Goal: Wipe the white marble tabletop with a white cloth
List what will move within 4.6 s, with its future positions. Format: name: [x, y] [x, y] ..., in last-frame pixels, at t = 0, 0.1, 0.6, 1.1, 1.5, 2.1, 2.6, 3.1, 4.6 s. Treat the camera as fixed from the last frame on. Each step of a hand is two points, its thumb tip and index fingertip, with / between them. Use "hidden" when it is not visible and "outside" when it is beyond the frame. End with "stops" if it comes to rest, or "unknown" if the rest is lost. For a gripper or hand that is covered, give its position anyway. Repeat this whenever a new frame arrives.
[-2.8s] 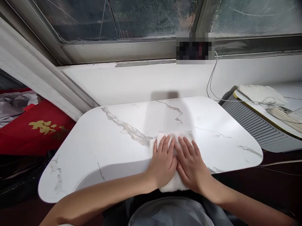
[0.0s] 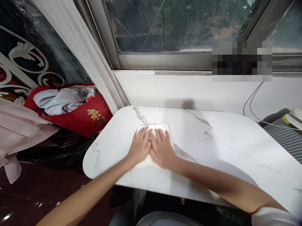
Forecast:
folded white cloth: [151, 144] [146, 161] [137, 135] [134, 113] [124, 125] [112, 154] [138, 115] [135, 129] [160, 124]
left hand: [147, 141]/[152, 131] [140, 156]/[147, 142] [133, 130]/[138, 124] [130, 108]/[136, 105] [120, 121]/[126, 115] [106, 149]/[114, 138] [135, 111]/[139, 107] [132, 126]/[135, 119] [159, 119]/[161, 113]
right hand: [149, 148]/[150, 134] [143, 166]/[143, 147] [132, 137]/[135, 127] [131, 112]/[132, 108] [121, 125]/[123, 117] [104, 159]/[109, 143] [137, 114]/[137, 108] [133, 130]/[134, 120] [161, 123]/[160, 115]

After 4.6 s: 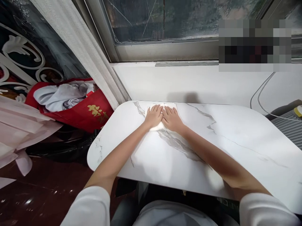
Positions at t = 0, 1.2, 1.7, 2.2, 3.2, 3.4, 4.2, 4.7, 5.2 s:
folded white cloth: [162, 118] [184, 110] [190, 125] [212, 168] [215, 124] [228, 145] [248, 142] [246, 118] [275, 151]
left hand: [161, 113]/[163, 107] [183, 105]/[185, 101] [190, 118]/[190, 112] [215, 166]/[215, 148] [216, 118]/[215, 111] [233, 140]/[229, 128] [251, 138]/[249, 129] [248, 114]/[242, 107] [280, 147]/[274, 134]
right hand: [163, 117]/[162, 110] [185, 109]/[183, 103] [192, 123]/[190, 114] [217, 175]/[213, 153] [217, 122]/[214, 113] [234, 145]/[228, 132] [254, 141]/[248, 131] [250, 117]/[243, 110] [283, 152]/[273, 139]

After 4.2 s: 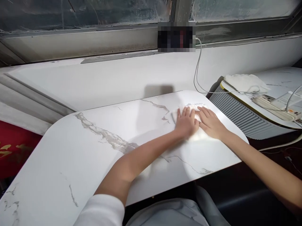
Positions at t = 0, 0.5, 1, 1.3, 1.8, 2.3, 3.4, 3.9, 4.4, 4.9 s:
folded white cloth: [194, 122] [191, 101] [211, 124] [213, 151] [186, 124] [168, 102] [167, 167] [151, 111] [151, 108] [151, 167]
left hand: [195, 119]/[193, 110] [191, 97]/[187, 92] [212, 120]/[208, 110] [219, 146]/[213, 131] [187, 118]/[188, 111] [167, 97]/[166, 93] [168, 161]/[169, 144] [149, 106]/[152, 101] [147, 104]/[149, 100] [150, 161]/[154, 145]
right hand: [197, 121]/[193, 113] [193, 99]/[188, 95] [215, 123]/[209, 114] [219, 151]/[213, 134] [191, 121]/[187, 113] [170, 98]/[166, 94] [170, 167]/[165, 145] [153, 107]/[151, 101] [152, 105]/[149, 100] [154, 167]/[151, 148]

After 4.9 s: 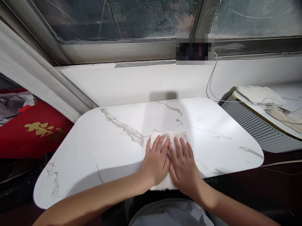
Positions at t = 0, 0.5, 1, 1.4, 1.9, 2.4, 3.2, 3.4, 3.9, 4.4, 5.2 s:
folded white cloth: [167, 160] [152, 139] [143, 108] [139, 132] [121, 159] [124, 112] [99, 160] [77, 180] [96, 131] [101, 117] [88, 176]
left hand: [166, 154]/[169, 141] [151, 133]/[153, 124] [142, 104]/[145, 101] [136, 128]/[139, 121] [116, 154]/[121, 141] [121, 109]/[124, 104] [93, 157]/[99, 144] [67, 180]/[78, 161] [92, 128]/[97, 120] [96, 114]/[101, 109] [80, 174]/[89, 156]
right hand: [169, 160]/[167, 143] [154, 137]/[151, 127] [145, 106]/[143, 100] [139, 131]/[139, 121] [119, 160]/[118, 144] [124, 110]/[122, 104] [94, 164]/[96, 147] [67, 190]/[72, 166] [92, 130]/[94, 122] [96, 116]/[98, 109] [80, 185]/[83, 163]

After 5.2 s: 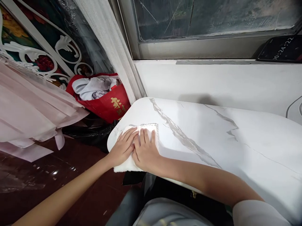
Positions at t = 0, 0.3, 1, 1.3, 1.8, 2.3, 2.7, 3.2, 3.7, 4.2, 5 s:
folded white cloth: [137, 148] [148, 124] [168, 115] [171, 145] [191, 150] [199, 111] [202, 116] [237, 180] [235, 141] [233, 120] [293, 197]
left hand: [133, 144]/[139, 133] [145, 120]/[149, 114] [166, 111]/[170, 106] [171, 142]/[174, 131] [192, 146]/[196, 135] [198, 107]/[201, 103] [203, 113]/[204, 107] [247, 179]/[243, 157] [241, 134]/[241, 126] [238, 114]/[235, 109] outside/[299, 174]
right hand: [133, 151]/[136, 136] [146, 124]/[147, 116] [169, 113]/[168, 107] [174, 147]/[171, 134] [194, 152]/[191, 138] [202, 109]/[198, 104] [206, 115]/[203, 109] [246, 183]/[239, 159] [246, 139]/[238, 128] [242, 117]/[233, 111] outside/[291, 174]

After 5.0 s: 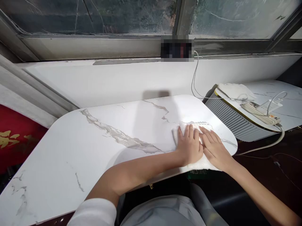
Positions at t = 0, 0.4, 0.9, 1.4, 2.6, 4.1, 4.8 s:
folded white cloth: [198, 146] [183, 112] [186, 105] [210, 140] [171, 107] [145, 107] [143, 167]
left hand: [200, 142]/[198, 130] [185, 107]/[184, 102] [187, 102]/[184, 97] [217, 135]/[212, 123] [172, 103]/[171, 98] [144, 102]/[145, 98] [144, 162]/[144, 144]
right hand: [203, 145]/[195, 132] [187, 109]/[183, 103] [189, 104]/[184, 99] [218, 138]/[211, 127] [174, 105]/[171, 100] [147, 104]/[144, 99] [146, 169]/[139, 150]

